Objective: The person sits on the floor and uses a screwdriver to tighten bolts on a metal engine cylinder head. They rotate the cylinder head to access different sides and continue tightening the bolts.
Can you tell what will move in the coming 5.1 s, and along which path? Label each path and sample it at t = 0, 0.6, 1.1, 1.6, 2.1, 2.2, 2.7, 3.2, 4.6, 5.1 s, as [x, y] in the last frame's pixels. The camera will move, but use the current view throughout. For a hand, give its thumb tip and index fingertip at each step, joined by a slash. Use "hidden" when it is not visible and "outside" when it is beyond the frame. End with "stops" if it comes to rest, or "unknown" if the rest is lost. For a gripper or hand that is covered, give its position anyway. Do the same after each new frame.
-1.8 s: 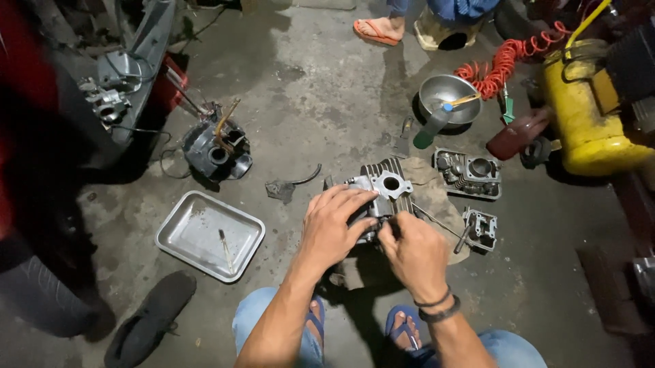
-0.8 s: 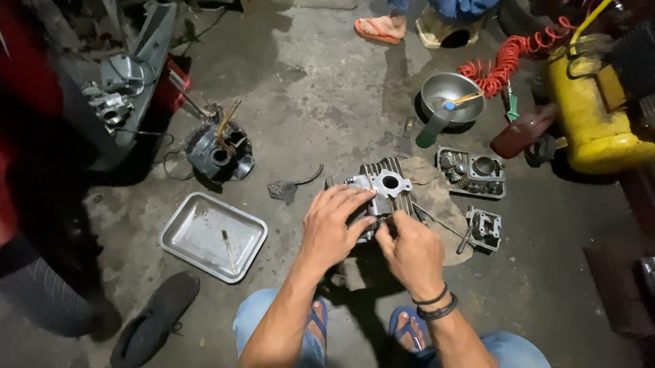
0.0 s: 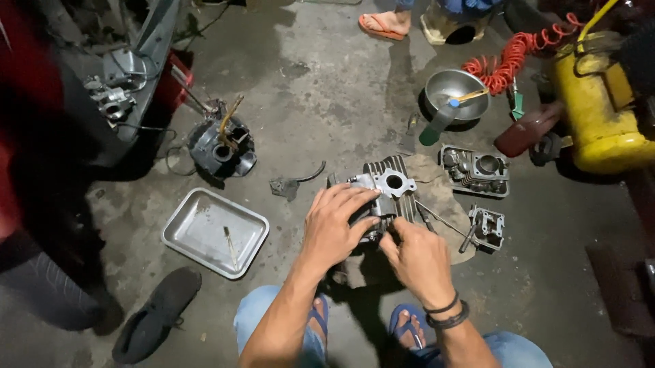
finned metal engine cylinder head: [376, 200] [376, 201] [381, 192] [381, 187] stops
small metal screwdriver: [394, 233] [400, 249] [407, 241] [400, 200] [392, 211] [388, 216] [401, 203] [395, 213] [398, 218] [400, 218]
left hand: [375, 220]/[376, 190] [374, 218]/[374, 188] [376, 191]/[375, 164] [379, 181]/[379, 155] stops
right hand: [388, 234]/[399, 235] [393, 247]/[399, 245] [411, 247]/[412, 244] [396, 195]/[403, 192] [390, 207]/[394, 204] [381, 215]/[388, 209] [396, 200]/[401, 198] [391, 207]/[396, 210] [390, 215]/[397, 214] [395, 215]/[399, 219]

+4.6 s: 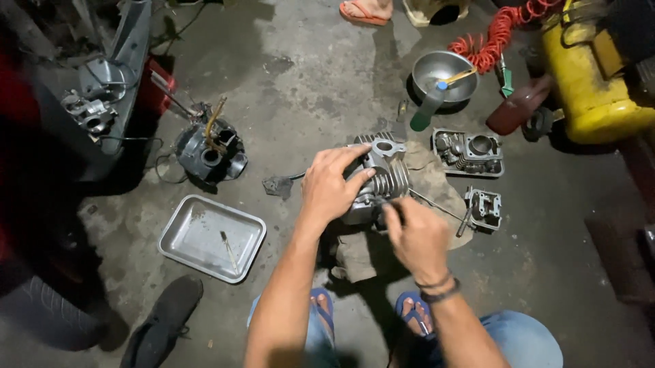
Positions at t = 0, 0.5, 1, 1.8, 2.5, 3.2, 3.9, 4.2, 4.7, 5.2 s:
finned metal engine cylinder head: [372, 179] [372, 177] [373, 178] [359, 175] [359, 171] stops
small metal screwdriver: [394, 210] [397, 209] [399, 210] [441, 228] [418, 244] [396, 253] [384, 194] [402, 198] [405, 200] [396, 196]
left hand: [371, 175]/[367, 148] [371, 174]/[368, 146] [372, 172]/[369, 145] [350, 141]/[346, 122] [345, 136]/[341, 118] [346, 134]/[342, 116] [352, 131]/[346, 114] stops
right hand: [386, 208]/[392, 206] [391, 207]/[396, 211] [392, 206]/[398, 209] [442, 237]/[445, 228] [418, 248]/[418, 242] [390, 258]/[394, 250] [381, 193]/[392, 202] [396, 200]/[406, 188] [403, 198]/[403, 199] [393, 191]/[396, 197]

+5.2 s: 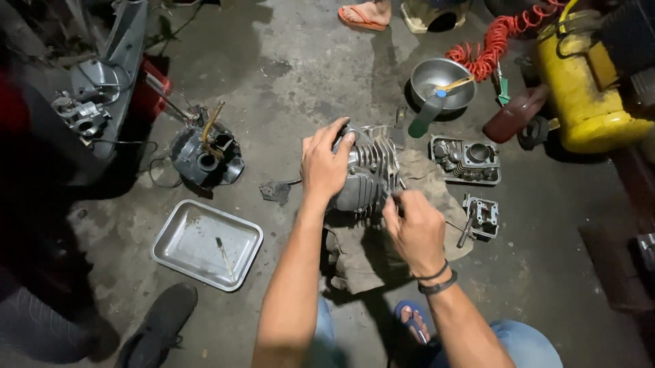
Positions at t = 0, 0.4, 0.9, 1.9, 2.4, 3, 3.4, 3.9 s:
small metal screwdriver: [395, 202] [387, 228] [380, 238] [383, 233] [370, 231] [382, 225] [403, 203] [385, 182]
right hand: [392, 198]/[395, 204] [384, 226]/[393, 238] [380, 239]/[389, 243] [379, 231]/[382, 232] [367, 232]/[368, 233] [382, 228]/[382, 220] [394, 203]/[400, 197] [380, 185]/[383, 181]

